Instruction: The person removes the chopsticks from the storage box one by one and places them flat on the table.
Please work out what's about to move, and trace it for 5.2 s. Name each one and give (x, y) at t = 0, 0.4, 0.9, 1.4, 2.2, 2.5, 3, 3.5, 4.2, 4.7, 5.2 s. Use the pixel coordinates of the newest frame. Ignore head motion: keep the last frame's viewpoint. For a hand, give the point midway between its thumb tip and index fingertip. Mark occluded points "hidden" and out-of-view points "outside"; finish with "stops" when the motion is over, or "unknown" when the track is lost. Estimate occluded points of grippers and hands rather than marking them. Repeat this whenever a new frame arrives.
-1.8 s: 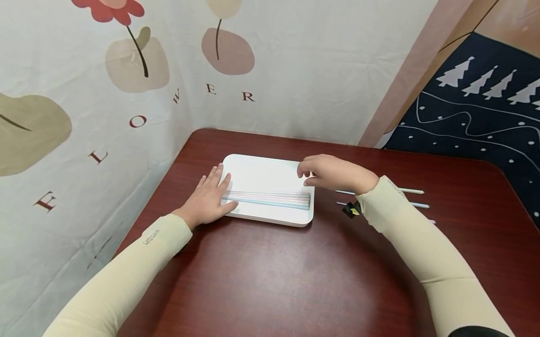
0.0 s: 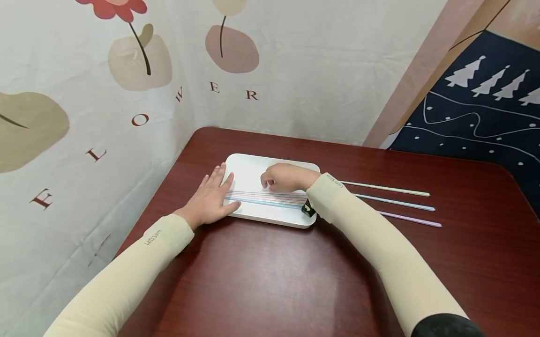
pink chopstick: (272, 194) (272, 193) (272, 192) (272, 191) (271, 190) (271, 187) (270, 183) (279, 178) (315, 170) (341, 179) (364, 194)
right hand: (260, 189) (261, 190) (260, 190) (260, 189) (260, 189) (259, 186) (264, 183) (280, 177) (313, 171) (335, 181) (356, 195)

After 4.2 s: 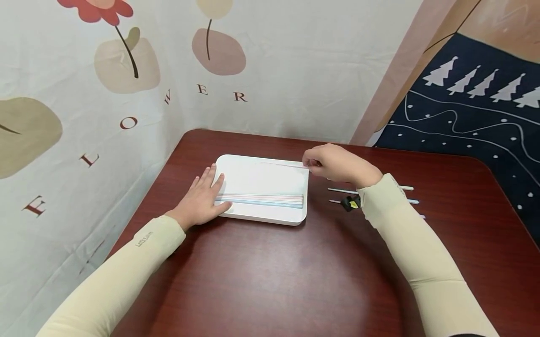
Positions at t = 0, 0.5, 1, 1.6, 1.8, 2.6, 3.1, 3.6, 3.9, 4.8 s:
pink chopstick: (302, 168) (328, 176) (350, 189) (371, 206) (374, 210) (376, 215) (375, 214) stops
right hand: (302, 169) (323, 178) (344, 191) (364, 208) (366, 212) (369, 216) (369, 217) (365, 210) (356, 202) (318, 186)

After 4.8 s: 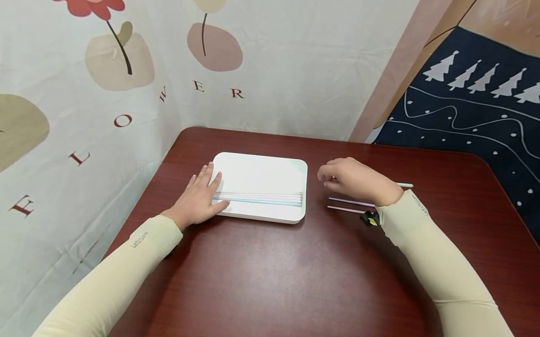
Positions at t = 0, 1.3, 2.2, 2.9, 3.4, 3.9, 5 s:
right hand: (317, 184) (277, 177) (252, 185) (251, 190) (253, 189) (253, 190) (253, 182)

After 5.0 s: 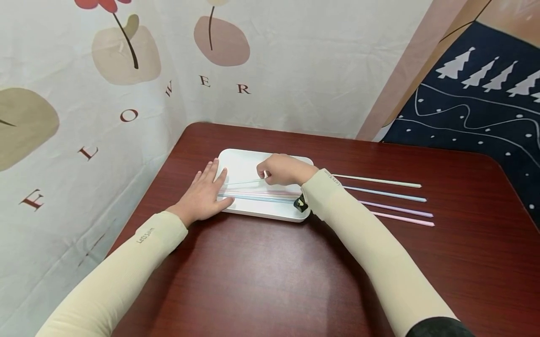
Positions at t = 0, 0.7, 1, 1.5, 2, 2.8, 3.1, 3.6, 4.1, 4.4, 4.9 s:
pale green chopstick: (265, 180) (270, 174) (278, 171) (296, 168) (324, 174) (365, 192) (375, 202) (385, 218) (390, 225) stops
right hand: (259, 180) (270, 173) (277, 170) (294, 168) (322, 175) (357, 194) (367, 204) (375, 219) (378, 225) stops

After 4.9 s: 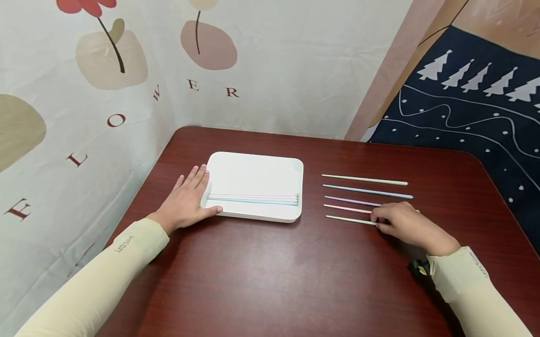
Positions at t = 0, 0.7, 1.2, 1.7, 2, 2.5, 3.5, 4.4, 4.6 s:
pale green chopstick: (375, 223) (403, 229) stops
right hand: (369, 225) (359, 208) (327, 191) (290, 186) (275, 187) (254, 187) (245, 190) stops

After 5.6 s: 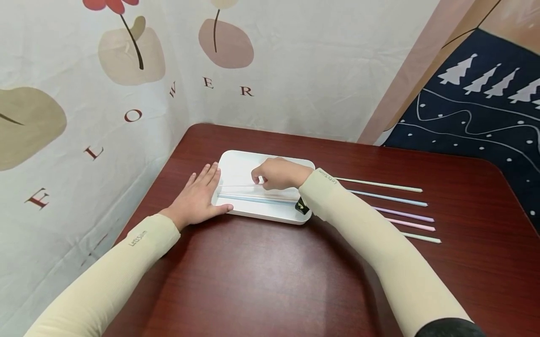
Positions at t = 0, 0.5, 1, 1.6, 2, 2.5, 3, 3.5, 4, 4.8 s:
pink chopstick: (266, 184) (266, 180) (284, 174) (328, 173) (355, 186) (376, 201) (386, 225) (391, 236) (390, 240) (388, 240)
right hand: (254, 184) (259, 180) (279, 174) (320, 176) (343, 188) (364, 203) (375, 225) (380, 237) (377, 240) (374, 236)

